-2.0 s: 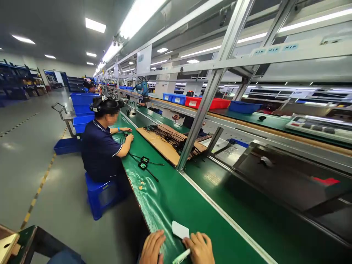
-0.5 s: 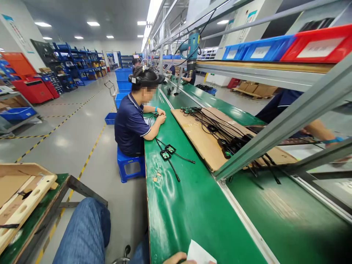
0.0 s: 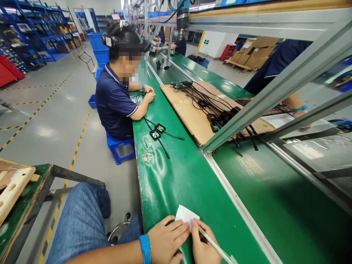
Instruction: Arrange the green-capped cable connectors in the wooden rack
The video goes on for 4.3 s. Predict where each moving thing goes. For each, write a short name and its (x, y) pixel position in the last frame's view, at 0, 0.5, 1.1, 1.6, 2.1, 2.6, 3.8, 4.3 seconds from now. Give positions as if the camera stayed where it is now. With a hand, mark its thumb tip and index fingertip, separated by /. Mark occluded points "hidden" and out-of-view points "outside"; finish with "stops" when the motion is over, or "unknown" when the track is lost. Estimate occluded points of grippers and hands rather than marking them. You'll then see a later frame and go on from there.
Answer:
small white paper slip: (187, 216) (187, 216) (187, 217) (185, 214) (184, 213) (188, 220) (166, 207) (168, 210)
pale green pen: (215, 245) (212, 241) (214, 243) (209, 238) (205, 235) (226, 236) (181, 212) (177, 209)
left hand: (185, 260)/(191, 230) (185, 259)/(190, 230) (185, 257)/(188, 227) (167, 215)/(176, 205) (172, 206)/(175, 191) (178, 216)/(179, 204) (161, 208)/(164, 202) (165, 210)/(166, 201)
right hand: (192, 222)/(193, 222) (191, 221)/(193, 222) (203, 219)/(202, 216) (203, 219)/(196, 211) (202, 220)/(194, 209) (213, 229)/(198, 218) (177, 228)/(170, 214) (171, 225)/(166, 215)

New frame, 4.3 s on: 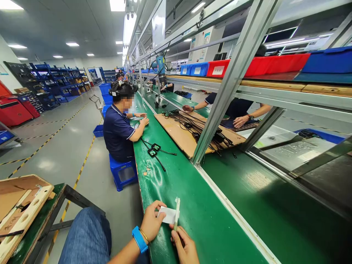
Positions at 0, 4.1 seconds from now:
right hand: (172, 232)/(168, 227) outside

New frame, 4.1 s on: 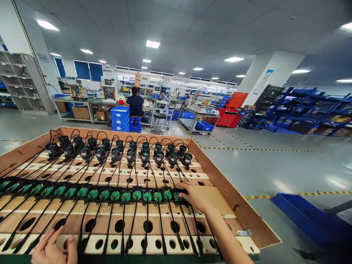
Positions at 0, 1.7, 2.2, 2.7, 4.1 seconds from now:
green-capped cable connector: (178, 196) (201, 201) stops
left hand: (77, 235)/(70, 228) (173, 207)/(167, 192) (177, 205)/(171, 186) (197, 210)/(186, 195) (139, 200)/(141, 186)
right hand: (183, 193)/(178, 186) (173, 196)/(166, 193) (203, 201)/(196, 190) (204, 209)/(195, 194) (159, 203)/(155, 192)

